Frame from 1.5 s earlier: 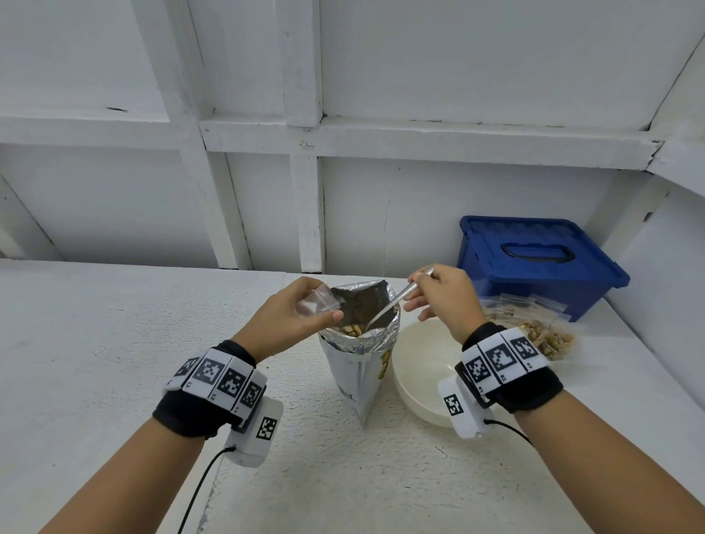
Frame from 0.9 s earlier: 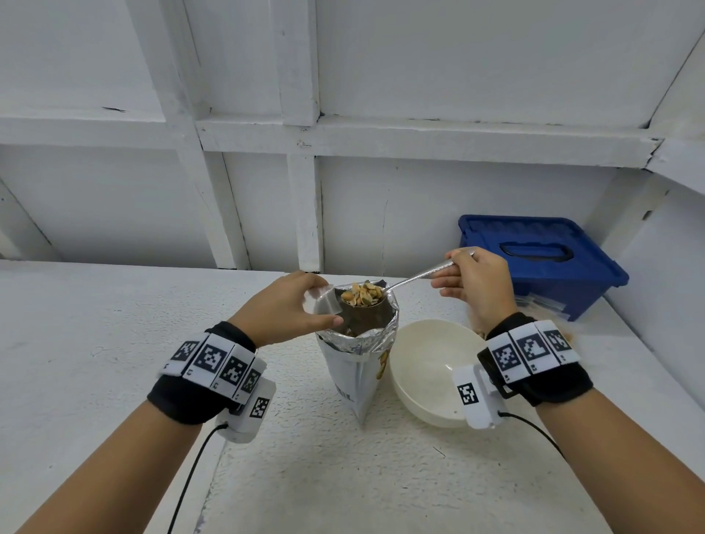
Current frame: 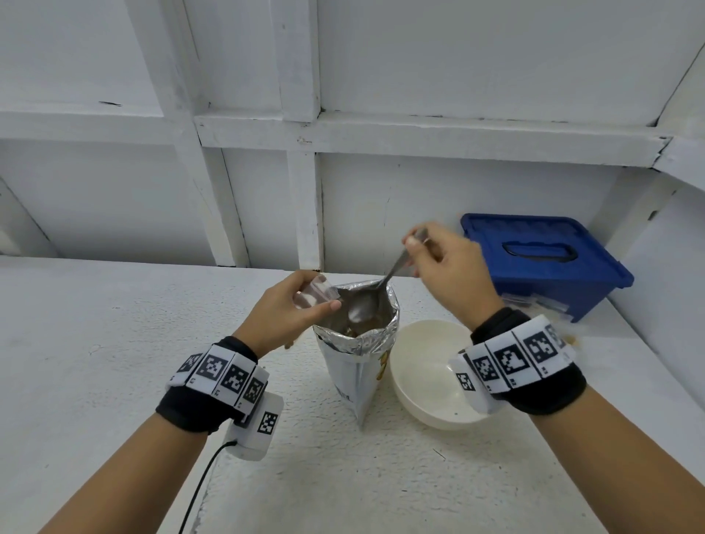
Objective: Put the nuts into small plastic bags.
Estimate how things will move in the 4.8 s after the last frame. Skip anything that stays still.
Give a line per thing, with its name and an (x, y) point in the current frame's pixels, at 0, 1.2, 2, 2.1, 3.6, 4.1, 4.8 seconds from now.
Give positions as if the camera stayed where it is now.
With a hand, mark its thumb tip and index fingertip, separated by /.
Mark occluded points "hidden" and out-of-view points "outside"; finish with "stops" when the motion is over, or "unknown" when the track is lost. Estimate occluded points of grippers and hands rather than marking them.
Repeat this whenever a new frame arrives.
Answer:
metal spoon: (389, 276) (390, 301) (401, 270) (396, 268) (370, 323) (384, 303) (411, 273)
small clear zip bag: (316, 296) (316, 302) (331, 296) (333, 297) (315, 302) (314, 302) (326, 301)
left hand: (338, 299)/(328, 279) (342, 304)/(332, 282) (358, 309)/(343, 274) (360, 307)/(345, 273) (345, 300)/(331, 283) (342, 301)/(331, 282) (348, 313)/(336, 280)
right hand: (409, 238)/(403, 245) (425, 267)/(415, 271) (445, 237)/(435, 242) (438, 234)/(429, 239) (368, 296)/(364, 302) (412, 262)/(400, 271) (460, 240)/(446, 245)

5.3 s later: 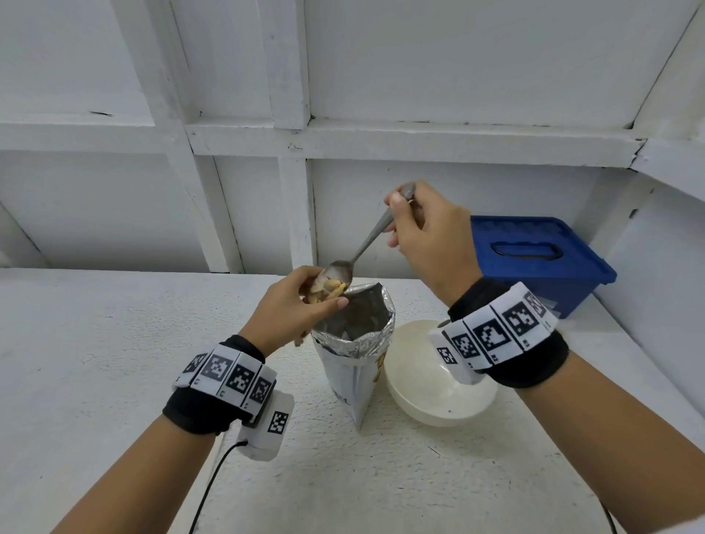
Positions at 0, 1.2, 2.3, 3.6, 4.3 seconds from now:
metal spoon: (367, 242) hidden (385, 316) stops
small clear zip bag: (319, 293) (342, 274) (519, 284) hidden hidden
left hand: (346, 298)/(331, 275) (340, 258)/(335, 246) (274, 361)/(269, 345) (277, 372)/(261, 345) (283, 334)/(283, 314)
right hand: (395, 190)/(387, 203) (339, 295)/(342, 282) (536, 270)/(530, 272) (418, 402)/(415, 375) (436, 294)/(437, 289)

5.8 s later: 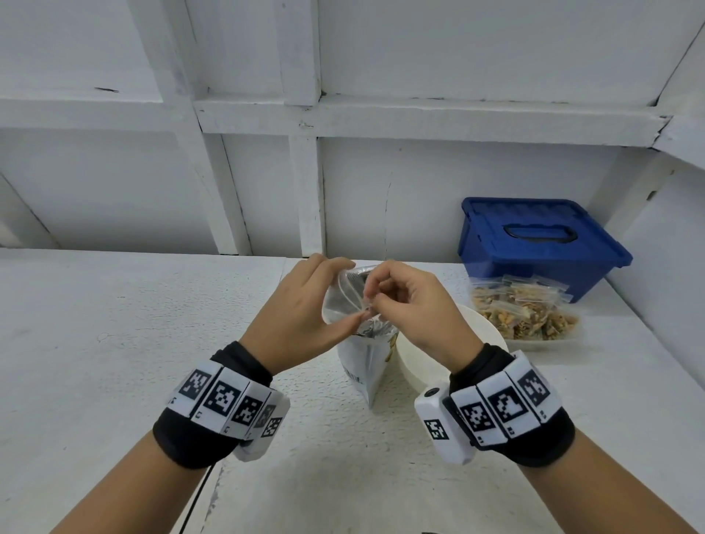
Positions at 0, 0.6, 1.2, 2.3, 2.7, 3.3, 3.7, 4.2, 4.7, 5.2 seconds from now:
metal spoon: hidden hidden (389, 298) (395, 296) (412, 274) (387, 253) (375, 228) (386, 289) (371, 311) (388, 299)
small clear zip bag: (348, 295) (344, 305) (331, 293) (328, 296) (327, 291) (345, 285) (333, 274) (328, 289) stops
left hand: (371, 311)/(354, 267) (366, 324)/(359, 292) (348, 303)/(339, 274) (345, 304)/(337, 275) (344, 300)/(334, 265) (368, 293)/(352, 256) (357, 279)/(339, 256) (352, 294)/(340, 270) stops
right hand: (370, 295)/(363, 295) (361, 295)/(350, 290) (393, 267)/(389, 271) (428, 250)/(417, 259) (458, 241)/(446, 245) (426, 204)/(416, 214) (407, 176)/(399, 188) (389, 264)/(379, 261) (376, 283)/(368, 290) (413, 254)/(400, 264)

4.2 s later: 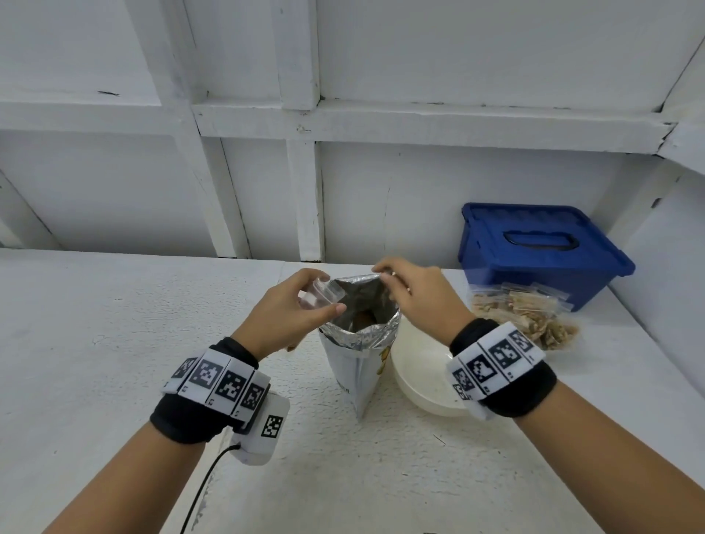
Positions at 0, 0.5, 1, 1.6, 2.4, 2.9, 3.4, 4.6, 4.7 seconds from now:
metal spoon: (382, 295) (367, 318) (384, 306) (408, 283) (401, 267) (388, 264) (403, 220) (392, 307) (394, 303)
small clear zip bag: (321, 296) (322, 300) (322, 301) (320, 297) (337, 293) (344, 294) (309, 300) (312, 309) (313, 309)
left hand: (345, 301)/(333, 277) (350, 302)/(335, 277) (348, 304)/(336, 278) (345, 310)/(330, 275) (366, 309)/(349, 271) (374, 305)/(356, 270) (339, 291)/(324, 268) (343, 301)/(330, 281) (344, 301)/(330, 280)
right hand: (383, 271)/(373, 268) (370, 290)/(363, 297) (408, 261)/(395, 271) (453, 247)/(439, 252) (452, 230)/(436, 234) (433, 215)/(419, 224) (445, 172)/(431, 174) (426, 262)/(412, 271) (434, 262)/(420, 270)

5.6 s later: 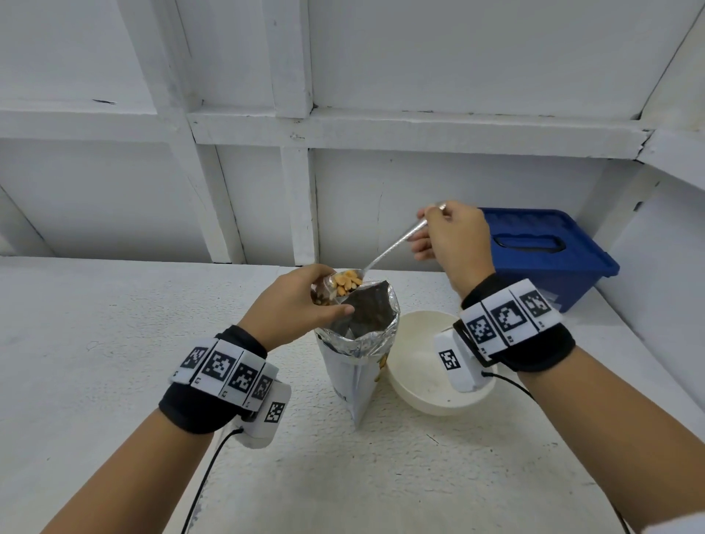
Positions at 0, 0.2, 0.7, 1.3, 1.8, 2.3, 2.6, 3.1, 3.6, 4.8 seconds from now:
metal spoon: (387, 251) (368, 236) (398, 229) (355, 300) (363, 302) (372, 305) stops
small clear zip bag: (324, 291) (316, 289) (306, 302) (323, 281) (352, 285) (390, 273) (509, 271) (554, 299) (533, 301) (531, 296)
left hand: (355, 303)/(339, 268) (345, 293)/(329, 269) (333, 291)/(320, 269) (336, 253)/(329, 243) (336, 253)/(338, 252) (319, 263)/(323, 265) (270, 329)/(267, 324) (279, 368)/(263, 337) stops
right hand: (427, 206)/(416, 211) (402, 178)/(392, 190) (446, 179)/(434, 187) (348, 289)/(360, 285) (353, 286)/(344, 270) (413, 246)/(404, 250) (532, 250)/(523, 258) (568, 286)/(563, 291) (546, 298)/(540, 294) (431, 362)/(431, 365)

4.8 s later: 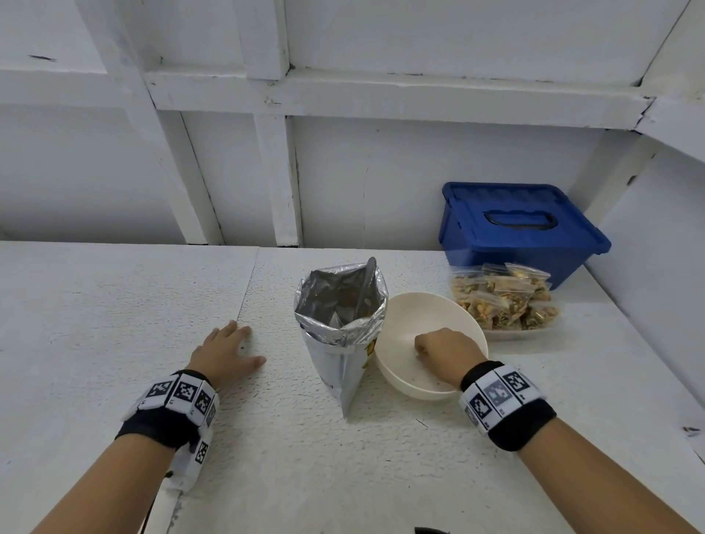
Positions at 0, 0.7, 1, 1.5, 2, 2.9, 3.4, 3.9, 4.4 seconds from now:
metal spoon: (363, 290) (363, 290) hidden hidden hidden (353, 298) (347, 304) (360, 299) (376, 288)
small clear zip bag: hidden (387, 241) (345, 245) (336, 263) (328, 277) (302, 292) (302, 290) (304, 292) (297, 290)
left hand: (263, 356)/(246, 323) (319, 255)/(310, 225) (368, 259)/(341, 204) (363, 286)/(350, 228) (353, 310)/(339, 241) (325, 309)/(315, 278) (324, 304)/(314, 279) (324, 309)/(316, 280) (325, 303)/(310, 274)
right hand: (420, 345)/(420, 348) (392, 246)/(392, 242) (350, 256)/(345, 247) (355, 252)/(339, 256) (350, 281)/(323, 272) (348, 276)/(352, 275) (346, 277)/(343, 279) (357, 267)/(355, 285) (412, 242)/(400, 258)

